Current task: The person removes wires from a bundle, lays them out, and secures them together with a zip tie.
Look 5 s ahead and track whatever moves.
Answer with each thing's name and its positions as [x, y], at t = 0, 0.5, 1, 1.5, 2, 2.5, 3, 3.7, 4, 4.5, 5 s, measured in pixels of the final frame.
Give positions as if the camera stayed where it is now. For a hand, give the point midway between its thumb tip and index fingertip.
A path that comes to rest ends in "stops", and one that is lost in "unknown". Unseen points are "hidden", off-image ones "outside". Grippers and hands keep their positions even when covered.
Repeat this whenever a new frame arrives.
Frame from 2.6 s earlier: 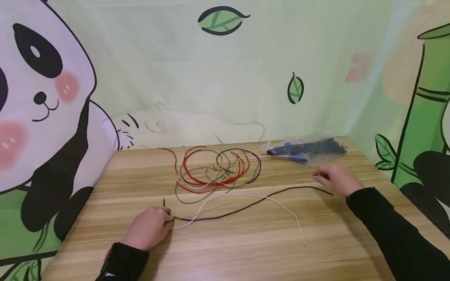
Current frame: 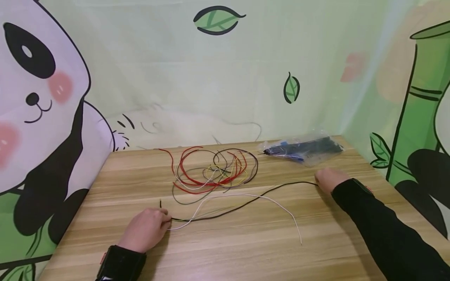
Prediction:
short red wire: [207, 190] [207, 190] [207, 190] [207, 190] [207, 190] [205, 191] [203, 191] [205, 187] [210, 184] [224, 180] [239, 193]
left hand: [173, 217] [173, 216] [174, 216] [173, 211] [182, 198] [198, 191] [197, 190] [196, 188] [198, 185] [200, 185] [210, 198]
right hand: [310, 180] [312, 180] [307, 178] [309, 156] [252, 176] [211, 186] [209, 186] [208, 183] [216, 180] [243, 176] [261, 188]

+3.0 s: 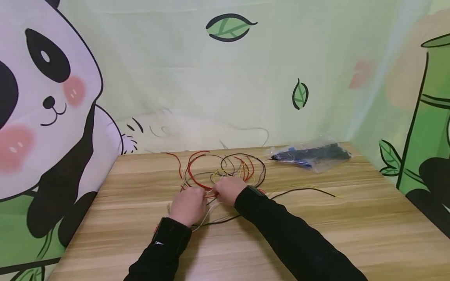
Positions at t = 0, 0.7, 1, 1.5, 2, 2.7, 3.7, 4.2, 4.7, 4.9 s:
short red wire: [210, 195] [213, 191] [218, 188] [232, 185] [247, 198] [252, 210] [248, 203] [244, 204] stops
left hand: [205, 194] [204, 192] [205, 189] [209, 190] [218, 203] [218, 216] [217, 208] [212, 198] [200, 189] [206, 193]
right hand: [216, 191] [216, 187] [224, 184] [252, 181] [269, 194] [273, 205] [269, 199] [269, 194] [249, 186] [246, 185]

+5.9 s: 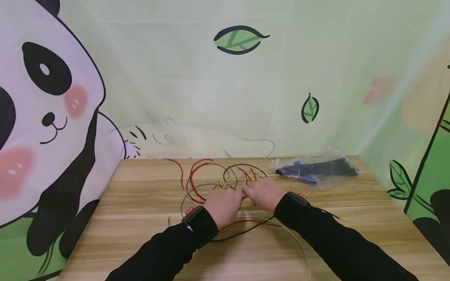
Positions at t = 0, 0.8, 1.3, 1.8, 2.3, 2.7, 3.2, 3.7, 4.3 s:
purple-gray wire: hidden [239, 196] [238, 196] [234, 193] [234, 191] [233, 189] [226, 189] [224, 191] [232, 195]
left hand: [234, 196] [216, 193] [200, 197] [185, 199] [179, 203] [178, 203] [173, 206] [163, 213] [159, 209]
right hand: [246, 188] [252, 190] [263, 188] [274, 181] [274, 177] [274, 172] [265, 174] [271, 168] [295, 178]

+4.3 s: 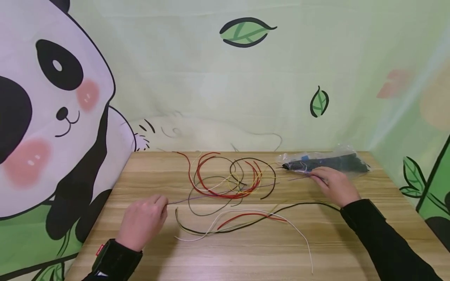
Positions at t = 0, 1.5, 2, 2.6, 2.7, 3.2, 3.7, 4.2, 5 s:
purple-gray wire: [238, 189] [257, 213] stops
left hand: [167, 201] [181, 220] [182, 227] [183, 224] [184, 223] [199, 208] [231, 191] [237, 190] [226, 189]
right hand: [302, 174] [322, 203] [316, 202] [311, 200] [309, 199] [272, 193] [252, 189] [251, 190] [248, 190]

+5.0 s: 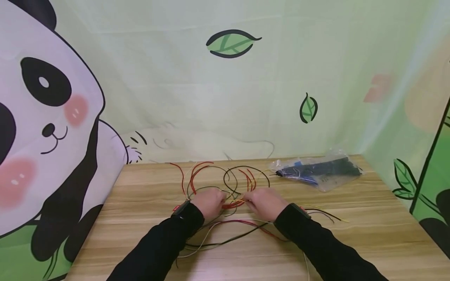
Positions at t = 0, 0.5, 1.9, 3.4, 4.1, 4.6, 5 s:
thin yellow wire: [236, 200] [235, 196] [273, 183] [256, 216] [254, 220] stops
left hand: [219, 198] [208, 192] [201, 181] [160, 220] [169, 228] [173, 229] [174, 226]
right hand: [241, 198] [255, 196] [337, 183] [339, 202] [328, 208] [324, 210] [326, 207]

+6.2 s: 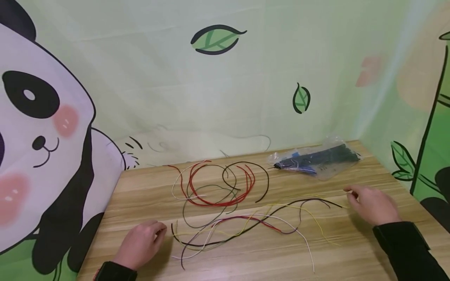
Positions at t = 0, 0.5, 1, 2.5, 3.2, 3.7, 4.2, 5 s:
gray-green wire: [193, 193] [193, 193] [208, 207] [210, 209] [219, 201] [229, 197] [243, 194] [256, 204]
left hand: [168, 224] [180, 213] [198, 206] [193, 212] [190, 209] [189, 209] [187, 209] [178, 218]
right hand: [334, 188] [272, 190] [218, 207] [225, 199] [247, 188] [267, 182] [295, 179] [324, 182]

